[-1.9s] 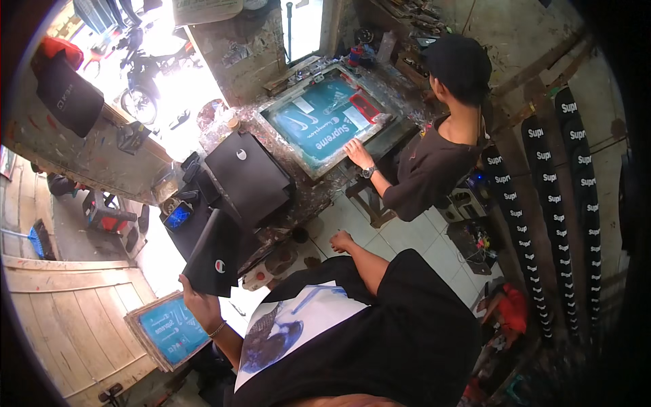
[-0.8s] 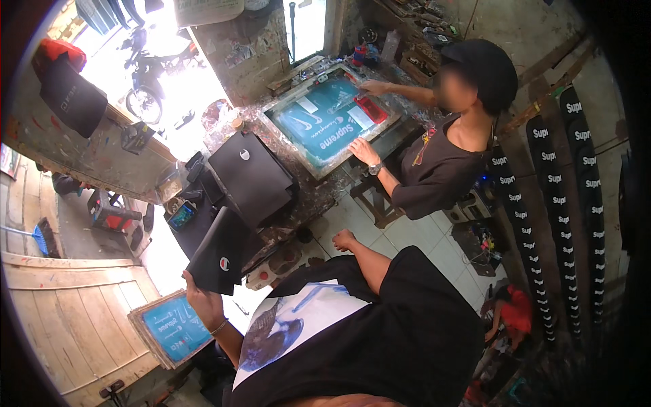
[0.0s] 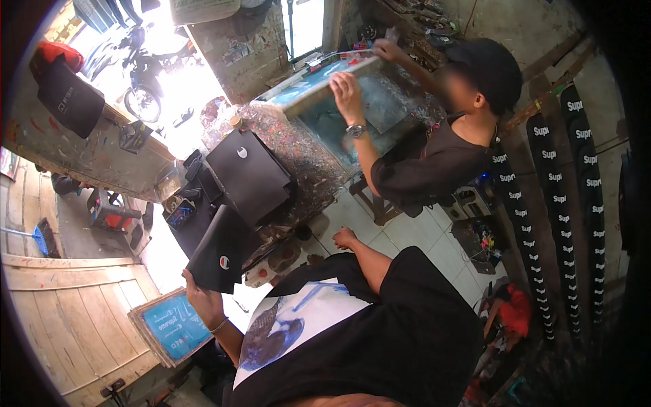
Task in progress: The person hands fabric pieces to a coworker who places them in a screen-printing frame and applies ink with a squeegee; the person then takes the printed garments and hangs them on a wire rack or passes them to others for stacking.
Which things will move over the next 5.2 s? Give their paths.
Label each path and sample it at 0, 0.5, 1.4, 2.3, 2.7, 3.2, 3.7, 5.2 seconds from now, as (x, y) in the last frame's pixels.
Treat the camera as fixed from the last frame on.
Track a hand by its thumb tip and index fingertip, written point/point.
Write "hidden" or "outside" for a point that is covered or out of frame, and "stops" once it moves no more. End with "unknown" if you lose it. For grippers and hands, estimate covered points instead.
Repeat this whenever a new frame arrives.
left hand: (184, 272)/(193, 260) (180, 280)/(194, 269) (182, 271)/(195, 260) (186, 265)/(202, 254) (202, 265)/(200, 260) (182, 263)/(197, 252) (186, 269)/(198, 257) (190, 276)/(202, 265)

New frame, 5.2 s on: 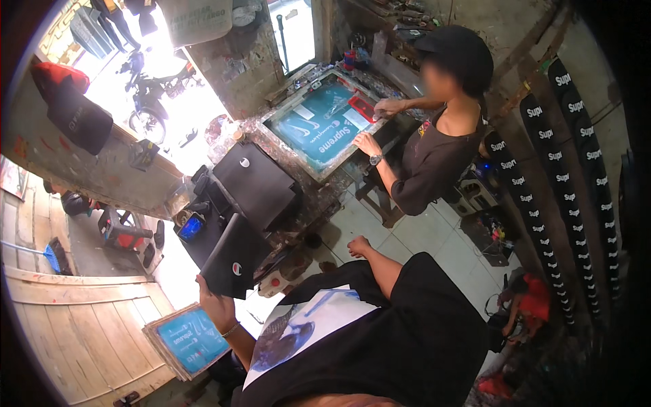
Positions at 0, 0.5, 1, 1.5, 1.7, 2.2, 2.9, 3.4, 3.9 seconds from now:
black fabric piece with round logo: (232, 258) (233, 263) (231, 269) (225, 273) (224, 274) (218, 289) (204, 278) (302, 265) (389, 393)
black fabric piece with round logo: (359, 117) (359, 117) (359, 117) (359, 117) (359, 117) (359, 117) (290, 176) (389, 343) outside
left hand: (200, 278)/(212, 268) (217, 278)/(213, 274) (209, 284)/(214, 279) (207, 288)/(214, 282) (203, 290)/(211, 284) (194, 307)/(203, 295) (186, 291)/(194, 283) (274, 258)/(282, 253) (395, 384)/(395, 382)
right hand: (348, 246)/(349, 248) (350, 249)/(351, 251) (348, 251)/(349, 255) (348, 248)/(349, 249) (333, 230)/(334, 233) (313, 193)/(309, 195) (314, 166)/(316, 166) (414, 347)/(411, 345) outside

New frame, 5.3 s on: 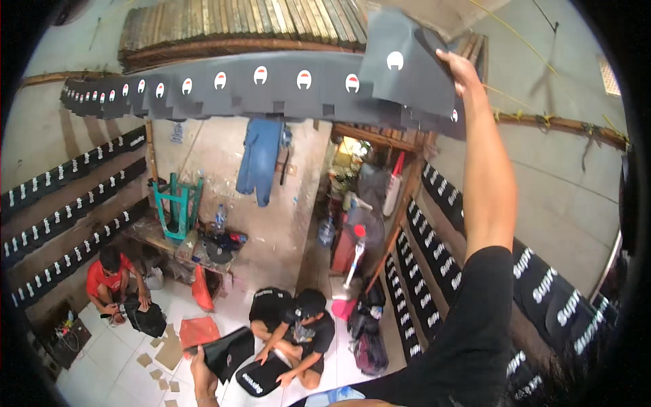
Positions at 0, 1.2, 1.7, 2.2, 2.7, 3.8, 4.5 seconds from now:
black fabric piece with round logo: (226, 353) (251, 367) (293, 343) (440, 64) (430, 92) hidden hidden
black fabric piece with round logo: (407, 66) (402, 103) (402, 103) (402, 103) (402, 103) hidden hidden
left hand: (198, 347)/(209, 344) (223, 361)/(237, 363) (238, 358)/(257, 357) (275, 342)/(287, 340) (273, 359)/(288, 357) unknown
right hand: (438, 51)/(434, 53) (297, 349)/(294, 351) (312, 321)/(318, 323) (469, 62)/(462, 65) (465, 84)/(461, 84) outside unknown

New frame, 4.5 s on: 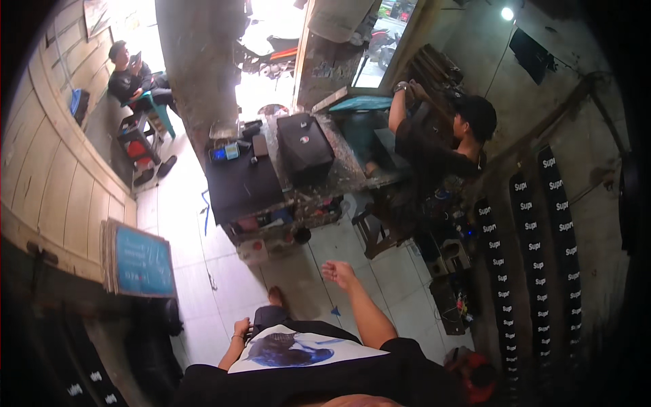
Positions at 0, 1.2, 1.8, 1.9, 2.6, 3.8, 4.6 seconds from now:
black fabric piece with round logo: (304, 144) (307, 149) (292, 127) (289, 125) (254, 155) (227, 165) (234, 166)
left hand: (250, 315)/(251, 320) (248, 257)/(251, 262) (252, 146)/(260, 153) (251, 143)/(263, 150) (228, 143)/(241, 149) (209, 160)/(213, 159) (222, 175)/(218, 159)
right hand: (330, 261)/(326, 262) (315, 155)/(313, 160) (308, 109)/(311, 124) (306, 112)/(309, 127) (287, 152)/(282, 155) (311, 247)/(311, 252) (304, 264)/(313, 266)

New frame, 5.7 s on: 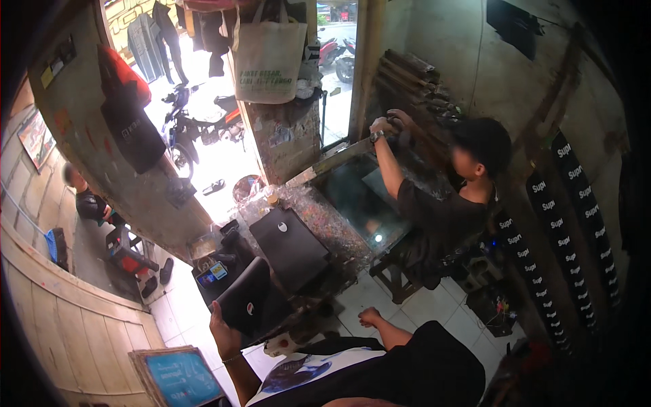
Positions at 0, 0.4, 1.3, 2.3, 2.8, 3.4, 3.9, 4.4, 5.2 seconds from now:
black fabric piece with round logo: (246, 298) (258, 295) (243, 305) (258, 299) (254, 303) (256, 301) (260, 296) stops
left hand: (232, 308)/(225, 299) (230, 303)/(239, 300) (235, 313)/(228, 309) (229, 306)/(236, 304) (223, 310)/(231, 305) (227, 309)/(232, 304) (233, 302)/(238, 297) stops

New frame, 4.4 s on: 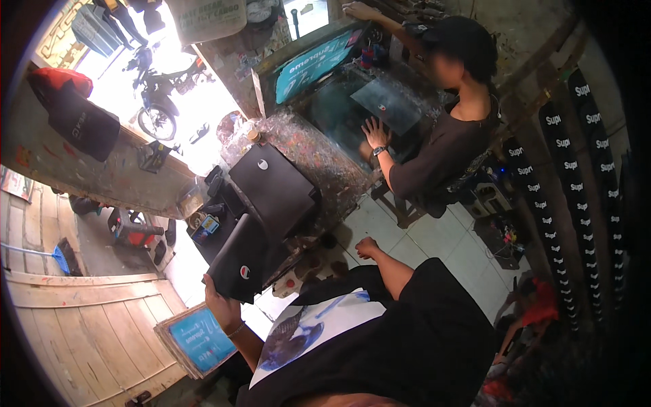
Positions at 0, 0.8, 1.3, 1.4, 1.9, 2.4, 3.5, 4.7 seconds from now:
black fabric piece with round logo: (239, 260) (242, 261) (242, 264) (243, 264) (248, 256) (242, 262) (234, 267) (322, 220)
black fabric piece with round logo: (389, 120) (389, 120) (389, 120) (389, 120) (389, 120) (389, 120) (389, 120) (418, 308)
left hand: (205, 276)/(219, 267) (216, 275)/(220, 269) (210, 278)/(220, 271) (208, 277)/(221, 270) (234, 270)/(221, 263) (208, 276)/(221, 268) (219, 281)/(215, 277) (298, 227)/(290, 198)
right hand: (357, 247)/(358, 250) (357, 248)/(358, 250) (357, 248)/(358, 251) (358, 248)/(359, 251) (361, 250)/(362, 252) (358, 248)/(359, 251) (344, 230)/(343, 234) (409, 265)/(406, 269)

